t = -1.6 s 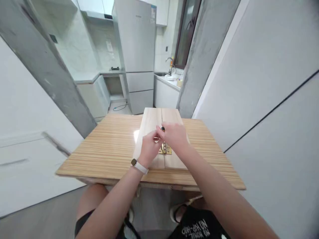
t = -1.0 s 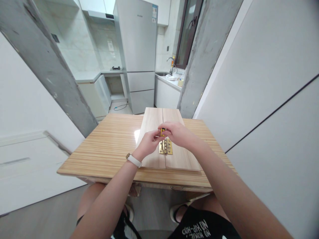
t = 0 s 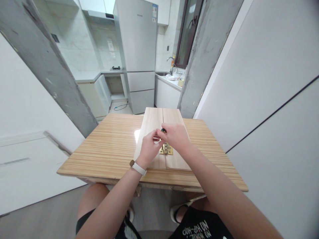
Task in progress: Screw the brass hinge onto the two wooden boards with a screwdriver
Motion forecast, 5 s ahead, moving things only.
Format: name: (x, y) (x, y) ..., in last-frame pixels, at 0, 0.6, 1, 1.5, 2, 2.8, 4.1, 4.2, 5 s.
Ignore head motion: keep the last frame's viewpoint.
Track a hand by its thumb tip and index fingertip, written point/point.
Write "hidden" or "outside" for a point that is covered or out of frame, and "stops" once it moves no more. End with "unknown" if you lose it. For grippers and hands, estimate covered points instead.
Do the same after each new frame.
left hand: (165, 139)/(164, 137) (165, 136)/(164, 138) (166, 137)/(165, 135) (166, 137)/(164, 136) (168, 137)/(168, 137) (166, 139)/(167, 137) (165, 139)/(166, 138) (166, 139)/(166, 138) (144, 137)/(146, 137)
right hand: (158, 130)/(164, 134) (160, 132)/(159, 127) (163, 132)/(155, 130) (165, 133)/(158, 133) (165, 133)/(160, 130) (165, 134)/(158, 132) (163, 134)/(158, 130) (162, 135)/(158, 131) (166, 129)/(163, 123)

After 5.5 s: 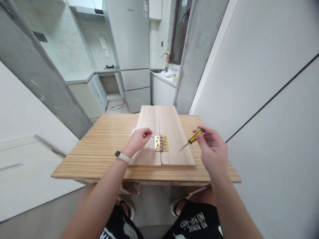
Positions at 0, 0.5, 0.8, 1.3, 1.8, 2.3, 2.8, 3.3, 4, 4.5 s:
yellow and black screwdriver: (193, 138) (195, 142) (192, 141) (177, 131) (174, 131) (170, 130) (169, 127) (168, 129) stops
small metal screw: (152, 136) (166, 142) (166, 143) stops
left hand: (150, 135)/(153, 136) (165, 142)/(168, 143) (165, 144)/(169, 144) (165, 144)/(169, 139) (165, 145)/(169, 139) (165, 145)/(169, 139) (165, 144)/(169, 141) (165, 145)/(169, 140) (165, 145)/(169, 140) (163, 138)/(165, 133)
right hand: (198, 134)/(199, 128) (199, 138)/(200, 132) (196, 136)/(197, 130) (180, 126)/(181, 121) (176, 126)/(176, 121) (172, 125)/(170, 118) (166, 122)/(167, 120) (171, 118)/(168, 121) (171, 118)/(165, 119) (165, 122)/(167, 122)

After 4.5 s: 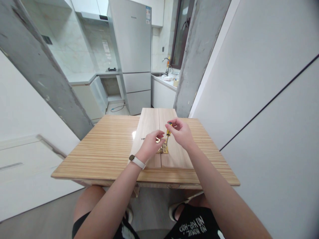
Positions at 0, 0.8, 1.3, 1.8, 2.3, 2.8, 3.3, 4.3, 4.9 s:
left hand: (164, 140)/(166, 135) (171, 135)/(172, 132) (168, 137)/(173, 133) (170, 137)/(170, 133) (170, 135)/(170, 135) (168, 137)/(173, 132) (169, 137)/(171, 132) stops
right hand: (166, 124)/(168, 125) (166, 127)/(168, 123) (171, 128)/(166, 128) (165, 127)/(172, 129) (160, 126)/(173, 130) (171, 129)/(166, 132) (166, 127)/(169, 130) (172, 129)/(165, 130) (168, 127)/(172, 130)

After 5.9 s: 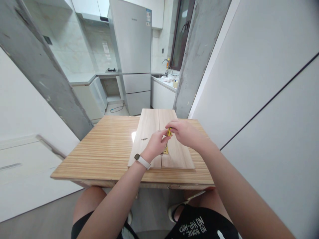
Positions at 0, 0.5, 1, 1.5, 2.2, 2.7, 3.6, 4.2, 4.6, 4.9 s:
left hand: (170, 137)/(174, 134) (169, 139)/(170, 132) (173, 138)/(170, 135) (171, 136)/(171, 135) (170, 137)/(169, 127) (172, 138)/(170, 134) (169, 137)/(172, 135) (169, 137)/(171, 131) (171, 139)/(170, 136) (169, 136)/(169, 135)
right hand: (172, 129)/(167, 132) (168, 129)/(168, 130) (165, 126)/(173, 131) (166, 127)/(170, 125) (173, 129)/(170, 131) (167, 126)/(174, 131) (173, 130)/(167, 131) (171, 129)/(174, 131) (166, 127)/(173, 131) (165, 125)/(172, 130)

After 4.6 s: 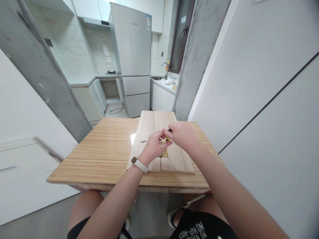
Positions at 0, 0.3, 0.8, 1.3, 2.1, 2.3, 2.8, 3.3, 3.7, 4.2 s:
left hand: (170, 142)/(169, 139) (168, 139)/(168, 138) (170, 138)/(170, 139) (169, 140)/(170, 130) (170, 140)/(168, 139) (168, 138)/(168, 139) (170, 139)/(171, 138) (171, 141)/(171, 137) (171, 141)/(169, 139) (168, 139)/(168, 139)
right hand: (165, 130)/(172, 133) (164, 127)/(171, 133) (169, 133)/(165, 133) (169, 132)/(168, 134) (167, 127)/(172, 134) (163, 131)/(172, 134) (171, 134)/(166, 136) (170, 134)/(172, 136) (166, 132)/(172, 135) (163, 132)/(171, 136)

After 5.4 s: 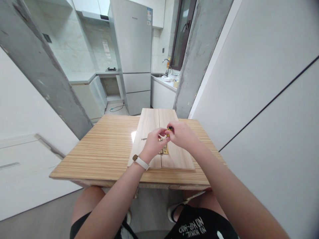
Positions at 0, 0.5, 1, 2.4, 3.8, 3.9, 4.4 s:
right hand: (168, 131)/(168, 132) (168, 128)/(171, 131) (171, 132)/(165, 131) (169, 131)/(166, 126) (169, 130)/(170, 130) (168, 131)/(170, 130) (171, 132)/(165, 130)

